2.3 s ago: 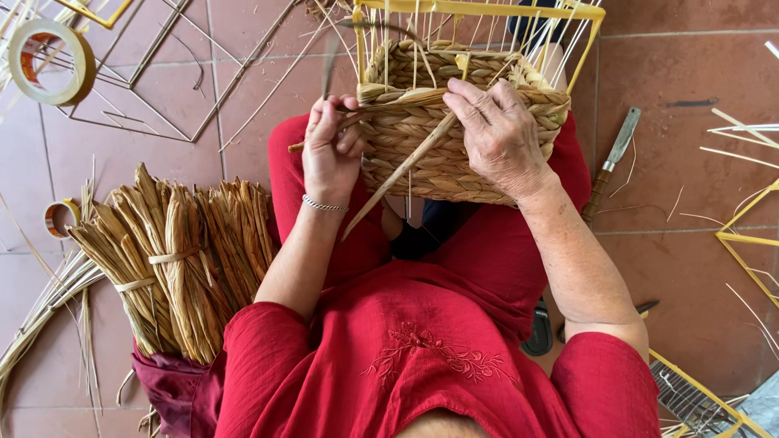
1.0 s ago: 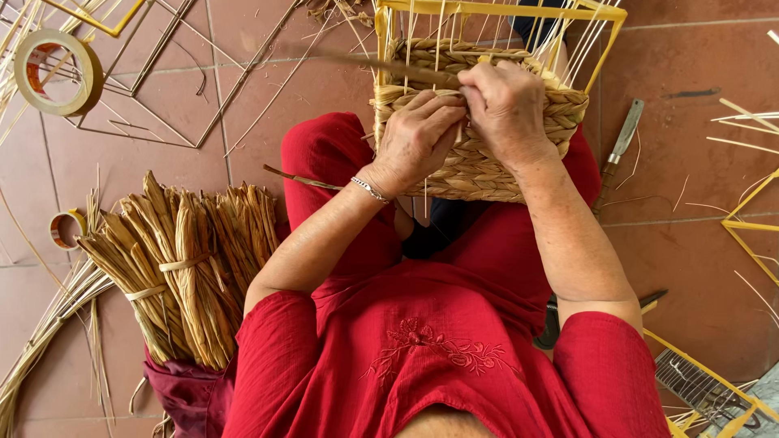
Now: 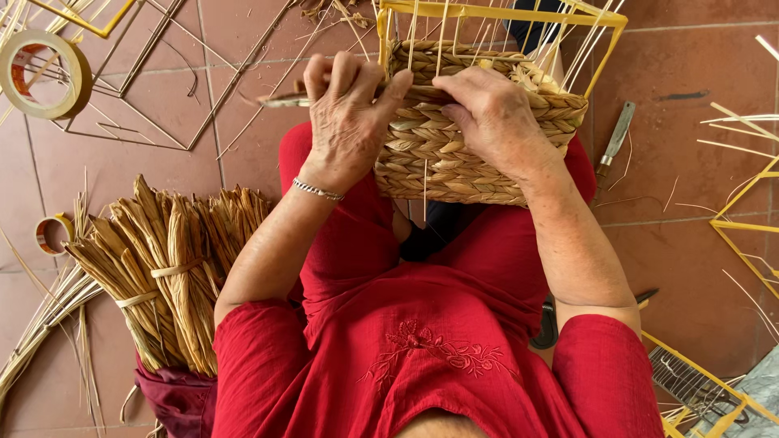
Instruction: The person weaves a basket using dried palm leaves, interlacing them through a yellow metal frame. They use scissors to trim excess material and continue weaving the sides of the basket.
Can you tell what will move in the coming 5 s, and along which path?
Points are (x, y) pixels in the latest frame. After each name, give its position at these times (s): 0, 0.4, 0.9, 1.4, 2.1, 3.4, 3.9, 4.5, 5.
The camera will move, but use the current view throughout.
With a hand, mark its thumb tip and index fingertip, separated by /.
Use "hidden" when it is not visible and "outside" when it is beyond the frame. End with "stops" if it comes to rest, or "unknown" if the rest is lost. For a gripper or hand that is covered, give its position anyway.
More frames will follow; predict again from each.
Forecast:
woven basket with yellow metal frame: (482, 122) (487, 123) (488, 121) (483, 120) (482, 122) (457, 124) (424, 130) (430, 124) (448, 114)
short dried palm leaf strand: (341, 97) (357, 102) (372, 71) (387, 167) (386, 45) (349, 88) (350, 83) (348, 89) hidden
wide dried palm leaf strand: hidden hidden hidden hidden hidden hidden hidden (206, 215) (258, 87)
left hand: (381, 87)/(404, 71) (428, 94)/(430, 71) (429, 122)/(440, 113) (378, 108)/(382, 91) (413, 69)/(411, 62) (236, 116)/(229, 114) (212, 229)/(211, 232) (194, 181)/(193, 187) (371, 74)/(365, 67)
right hand: (449, 104)/(442, 90) (458, 90)/(457, 83) (446, 78)/(449, 76) (438, 75)/(447, 85) (435, 87)/(434, 79) (417, 86)/(418, 91) (420, 93)/(420, 94) (412, 93)/(411, 89) (409, 97)/(416, 96)

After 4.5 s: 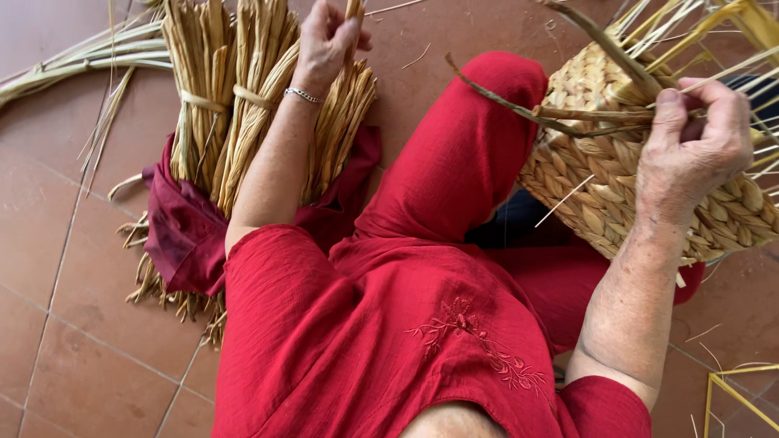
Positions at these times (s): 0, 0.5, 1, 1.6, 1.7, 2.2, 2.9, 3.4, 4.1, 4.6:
woven basket with yellow metal frame: (657, 146) (715, 157) (722, 168) (730, 165) (733, 168) (714, 167) (704, 162) (720, 164) (711, 165) (711, 155)
wide dried palm leaf strand: (341, 67) outside (560, 14) (561, 28) (553, 22) (530, 46) (519, 45) (528, 39) outside outside
left hand: (354, 23)/(350, 30) (686, 55)/(696, 44) (681, 87)/(679, 73) (594, 116)/(594, 97) (620, 76)/(632, 64) (661, 41)/(696, 30) (605, 25)/(613, 11) (588, 84)/(595, 41) (660, 9)/outside (569, 75)/(576, 43)
right hand: (672, 102)/(677, 97) (678, 106)/(688, 110) (694, 97)/(703, 103) (700, 66)/(692, 67) (687, 83)/(688, 78) (695, 62)/(715, 54) (662, 62)/(687, 47) (661, 62)/(676, 48) (651, 56)/(663, 60) outside

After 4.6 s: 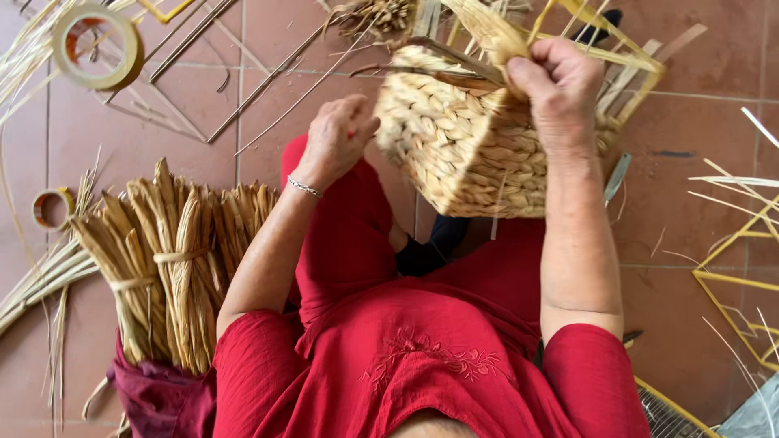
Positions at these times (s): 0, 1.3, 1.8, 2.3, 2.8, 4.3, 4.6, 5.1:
woven basket with yellow metal frame: (493, 122) (489, 143) (489, 138) (490, 136) (493, 136) (492, 135) (492, 138) (488, 140)
wide dried palm leaf strand: (484, 27) (497, 98) (508, 84) (521, 57) (523, 55) (479, 122) (468, 126) (451, 131)
left hand: (375, 118)/(364, 98) (540, 140)/(554, 126) (549, 110)/(551, 120) (563, 119)/(570, 94) (583, 100)/(602, 71) (558, 177)/(540, 148) (534, 125)/(549, 114) (535, 110)/(532, 105)
right hand: (516, 64)/(518, 70) (590, 126)/(602, 114) (589, 126)/(596, 116) (589, 127)/(596, 115) (589, 130)/(599, 121) (572, 102)/(570, 105) (576, 139)/(572, 117) (569, 126)/(573, 118)

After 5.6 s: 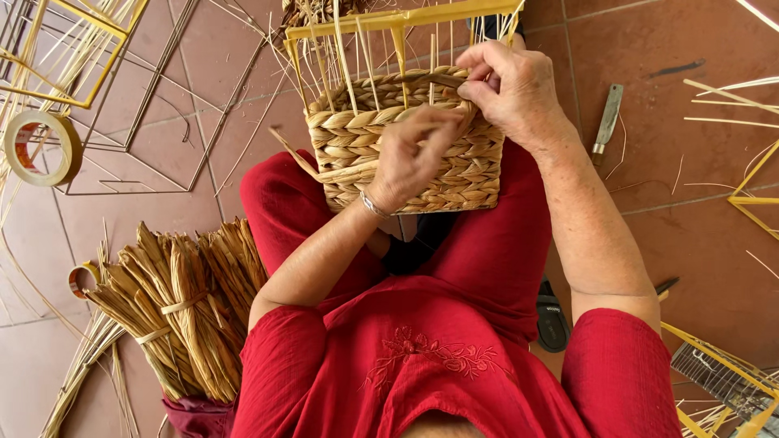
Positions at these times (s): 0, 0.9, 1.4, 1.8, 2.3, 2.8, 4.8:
woven basket with yellow metal frame: (407, 124) (405, 146) (422, 150) (420, 142) (394, 151) (414, 136) (414, 136)
long dried palm leaf strand: hidden hidden hidden (239, 239) (218, 204) (311, 215) (513, 184)
left hand: (446, 123)/(454, 117) (333, 129)/(325, 129) (241, 246)/(240, 246) (222, 209)/(225, 207) (290, 126)/(292, 116) (493, 139)/(497, 133) (441, 223)/(443, 249)
right hand: (460, 84)/(461, 71) (465, 87)/(461, 85) (489, 101)/(477, 96) (497, 97)/(487, 93) (467, 85)/(474, 72) (520, 106)/(495, 109) (675, 114)/(705, 93)

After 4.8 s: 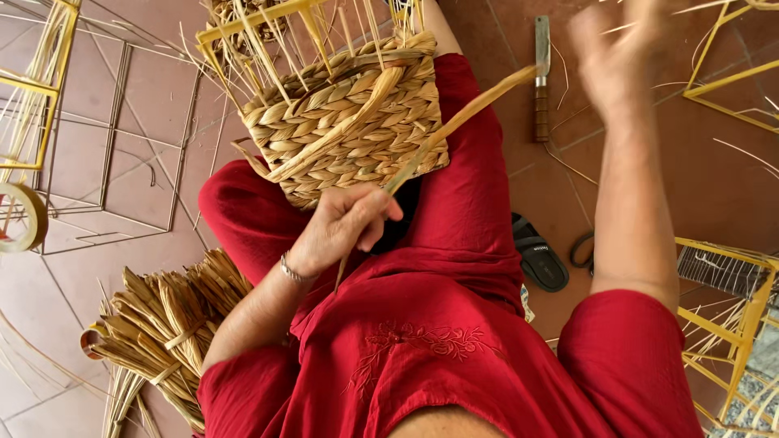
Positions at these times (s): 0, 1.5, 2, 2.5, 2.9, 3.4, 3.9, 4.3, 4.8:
woven basket with yellow metal frame: (341, 116) (341, 116) (341, 116) (341, 116) (341, 116) (325, 112) stops
wide dried palm leaf strand: (335, 136) (335, 136) (335, 136) (335, 136) (335, 136) (335, 136) (335, 136) (335, 136) (291, 145)
long dried palm leaf strand: (438, 134) (516, 58) (521, 62) (279, 123) (209, 153) (255, 153) (255, 129) (264, 125) (259, 129)
left hand: (378, 192)/(392, 218) (500, 88)/(506, 112) (490, 116)/(496, 140) (417, 146)/(416, 130) (330, 125)/(343, 120) (357, 101)/(355, 90) (359, 60)/(349, 62) (379, 68)/(369, 68) (323, 129)/(322, 125)

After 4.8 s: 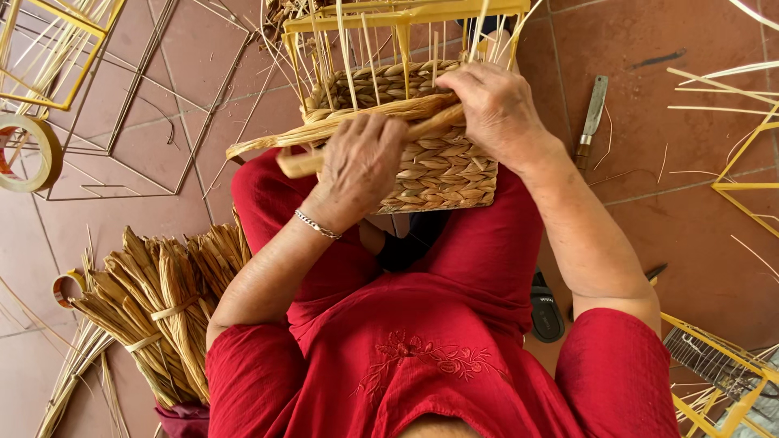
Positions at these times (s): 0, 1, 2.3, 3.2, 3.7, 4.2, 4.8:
wide dried palm leaf strand: (353, 146) (354, 67) (355, 103) (335, 109) (327, 108) (338, 114) (334, 122)
long dried palm leaf strand: (331, 124) (322, 128) (359, 149) (314, 141) (312, 145) (347, 155) (280, 91)
left hand: (391, 139)/(391, 135) (435, 70)/(430, 67) (350, 107)/(340, 106) (401, 128)/(402, 117) (417, 86)/(405, 76) (379, 154)/(371, 142) (301, 92)/(268, 84)
right hand: (452, 78)/(440, 74) (460, 90)/(462, 77) (434, 74)/(445, 87) (439, 98)/(425, 83) (439, 106)/(436, 95) (447, 84)/(427, 38) (419, 110)/(414, 97)

